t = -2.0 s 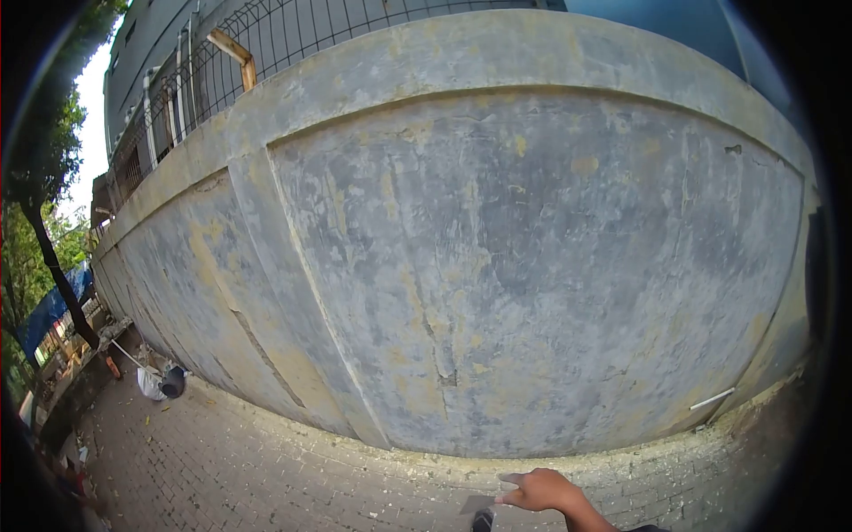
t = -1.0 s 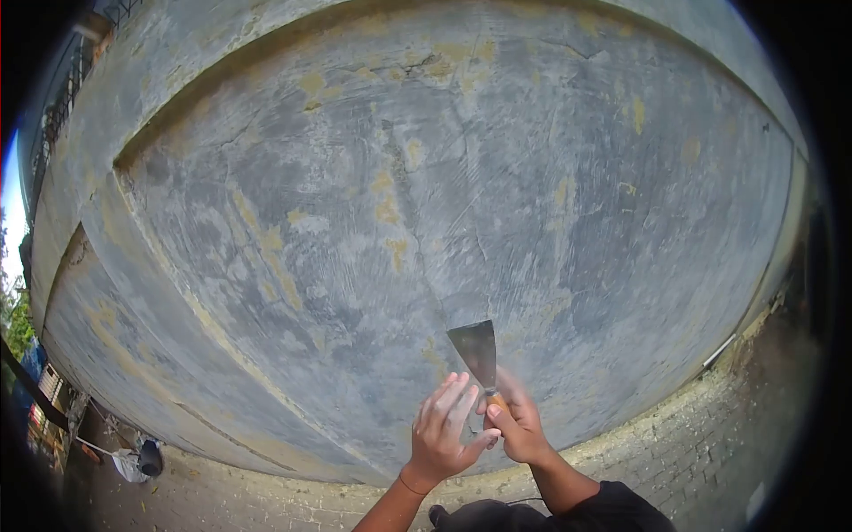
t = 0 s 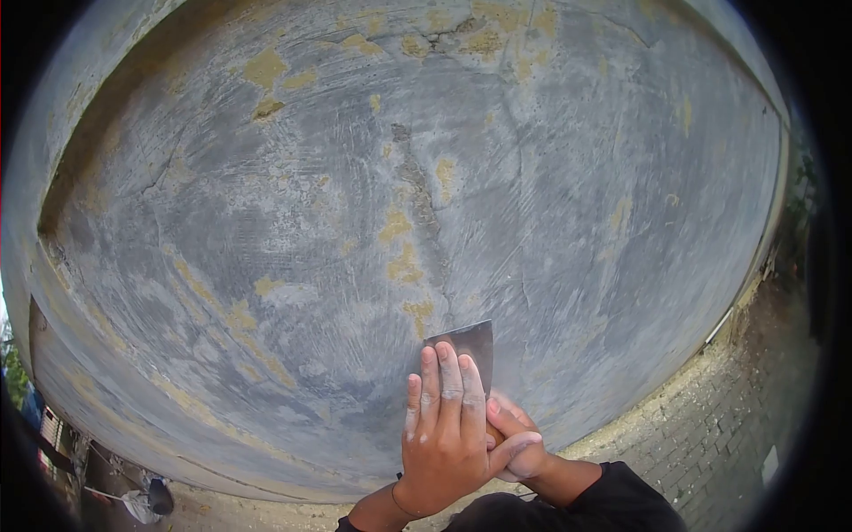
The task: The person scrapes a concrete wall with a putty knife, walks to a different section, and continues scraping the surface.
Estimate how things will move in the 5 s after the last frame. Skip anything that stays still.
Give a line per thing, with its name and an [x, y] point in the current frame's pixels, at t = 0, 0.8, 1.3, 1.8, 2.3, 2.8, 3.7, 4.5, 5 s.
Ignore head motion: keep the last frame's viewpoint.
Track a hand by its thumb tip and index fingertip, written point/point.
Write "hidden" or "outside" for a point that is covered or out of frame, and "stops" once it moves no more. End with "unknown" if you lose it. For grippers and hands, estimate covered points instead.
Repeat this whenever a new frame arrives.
metal putty knife with wooden handle: [477, 372] [478, 374] [479, 376] [477, 375] [475, 372] [509, 355] [532, 336] [489, 374] [484, 346]
right hand: [489, 400]/[455, 389] [486, 401]/[460, 405] [484, 401]/[456, 403] [485, 401]/[461, 406] [483, 398]/[460, 407] [516, 405]/[521, 370] [529, 379]/[521, 341] [503, 421]/[500, 383] [496, 393]/[512, 335]

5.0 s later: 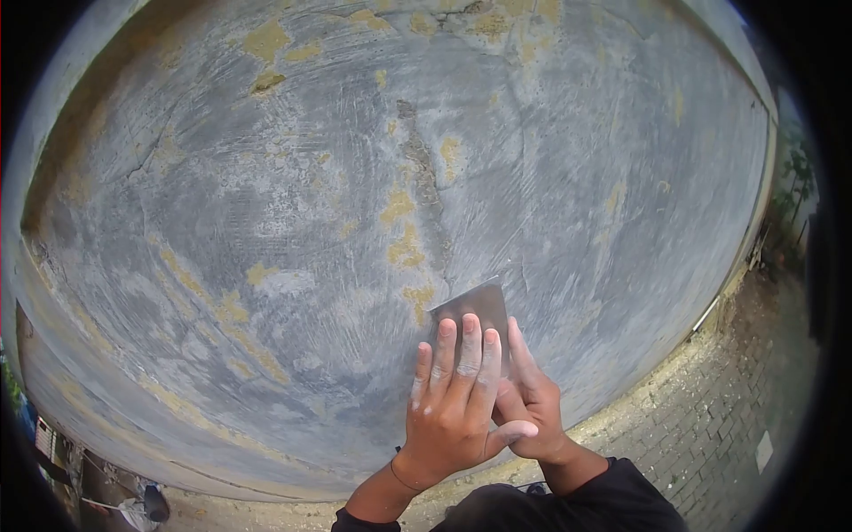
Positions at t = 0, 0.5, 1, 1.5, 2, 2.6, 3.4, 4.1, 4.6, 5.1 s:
metal putty knife with wooden handle: [485, 332] [485, 323] [491, 323] [492, 331] [485, 334] [478, 333] [510, 408] [533, 518] outside outside
left hand: [539, 425]/[483, 334] [545, 430]/[474, 325] [549, 433]/[476, 323] [559, 439]/[487, 337] [569, 427]/[494, 330] [566, 428]/[489, 327] [493, 465]/[442, 411] [497, 515]/[495, 516] [607, 531]/[602, 531] [622, 527]/[621, 525]
right hand: [497, 380]/[511, 321] [496, 385]/[513, 316] [496, 385]/[516, 318] [497, 386]/[516, 334] [491, 385]/[505, 336] [486, 387]/[504, 335] [507, 432]/[514, 399] outside/[551, 527] outside outside

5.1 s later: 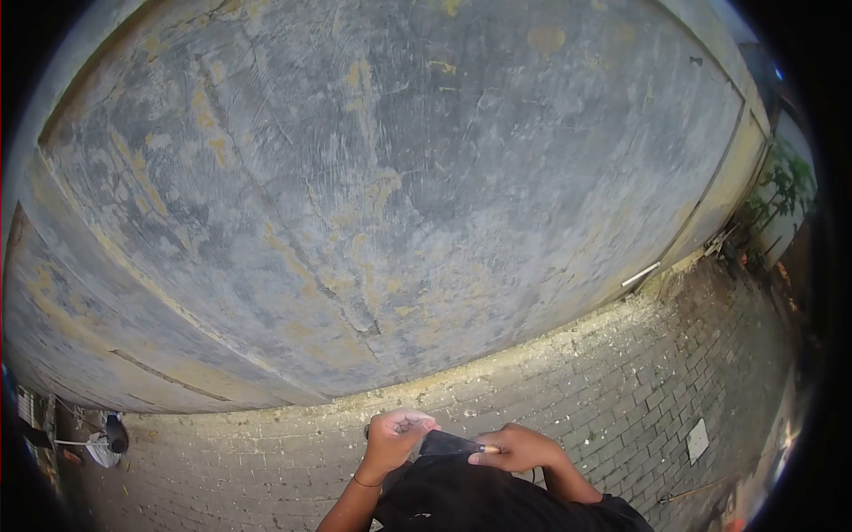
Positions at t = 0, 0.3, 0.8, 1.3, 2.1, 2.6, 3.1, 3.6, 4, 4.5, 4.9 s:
metal putty knife with wooden handle: [459, 447] [462, 440] [473, 438] [529, 406] [562, 370] [392, 331] [367, 279] [350, 264] [350, 262] [351, 257] [353, 252]
left hand: [428, 422]/[431, 422] [432, 422]/[433, 419] [437, 427]/[436, 421] [439, 427]/[440, 408] [411, 434]/[413, 427] [373, 338]/[379, 336] [355, 274]/[360, 281] [337, 257]/[344, 271] [337, 254]/[341, 273] [340, 252]/[345, 264] [341, 246]/[346, 257]
right hand: [474, 461]/[472, 453] [481, 455]/[473, 443] [495, 445]/[489, 440] [530, 426]/[513, 418] [571, 384]/[546, 378] [393, 350]/[392, 349] [365, 274]/[364, 292] [346, 259]/[345, 275] [348, 259]/[347, 277] [349, 253]/[348, 272] [352, 249]/[349, 268]

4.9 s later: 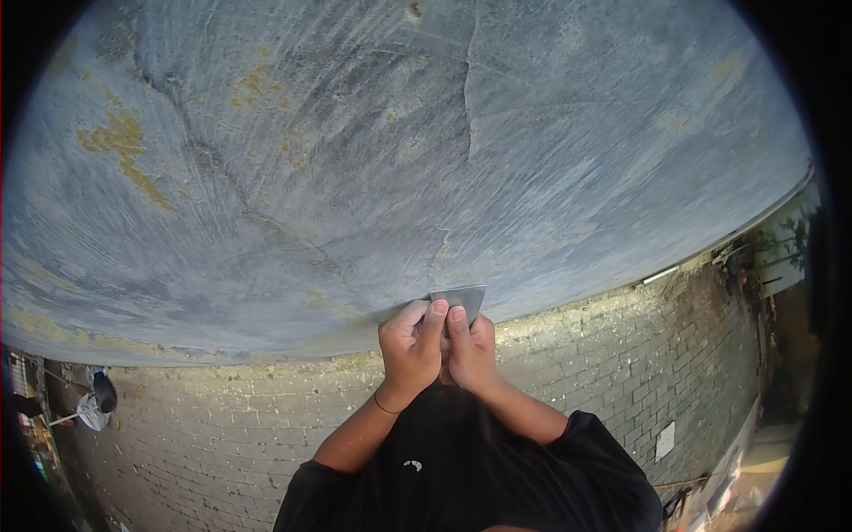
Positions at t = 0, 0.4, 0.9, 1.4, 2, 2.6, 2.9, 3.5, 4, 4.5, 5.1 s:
metal putty knife with wooden handle: [457, 310] [458, 311] [459, 311] [461, 310] [461, 310] [490, 299] [489, 301] [488, 300] [525, 314] [517, 320] [525, 298]
left hand: [441, 303]/[441, 314] [443, 302]/[443, 312] [444, 302]/[445, 311] [445, 301]/[446, 312] [446, 302]/[447, 311] [478, 298]/[478, 308] [473, 294]/[473, 302] [476, 294]/[472, 304] [512, 308]/[509, 318] [505, 317]/[501, 323] [516, 301]/[510, 311]
right hand: [457, 307]/[445, 330] [457, 307]/[447, 331] [458, 305]/[449, 329] [460, 303]/[449, 329] [462, 305]/[451, 332] [492, 299]/[479, 326] [492, 293]/[479, 319] [495, 298]/[472, 317] [531, 320]/[517, 337] [516, 314]/[509, 336] [530, 296]/[516, 292]

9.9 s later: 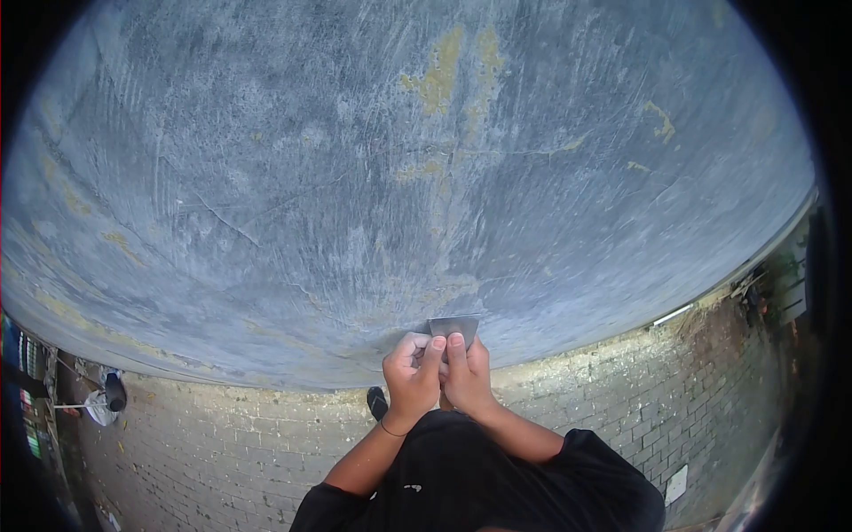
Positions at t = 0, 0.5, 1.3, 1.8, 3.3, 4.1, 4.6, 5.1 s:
metal putty knife with wooden handle: [451, 336] [452, 335] [454, 333] [454, 332] [469, 333] [476, 331] [477, 332] [458, 352]
left hand: [440, 337]/[439, 347] [439, 336]/[439, 346] [439, 335]/[441, 345] [439, 333]/[439, 344] [454, 328]/[453, 331] [459, 325]/[460, 329] [460, 323]/[460, 329] [430, 338]/[432, 346]
right hand: [454, 332]/[441, 338] [455, 331]/[440, 335] [457, 331]/[441, 334] [455, 329]/[442, 337] [469, 337]/[456, 333] [474, 334]/[462, 327] [477, 335]/[463, 331] [456, 364]/[456, 357]

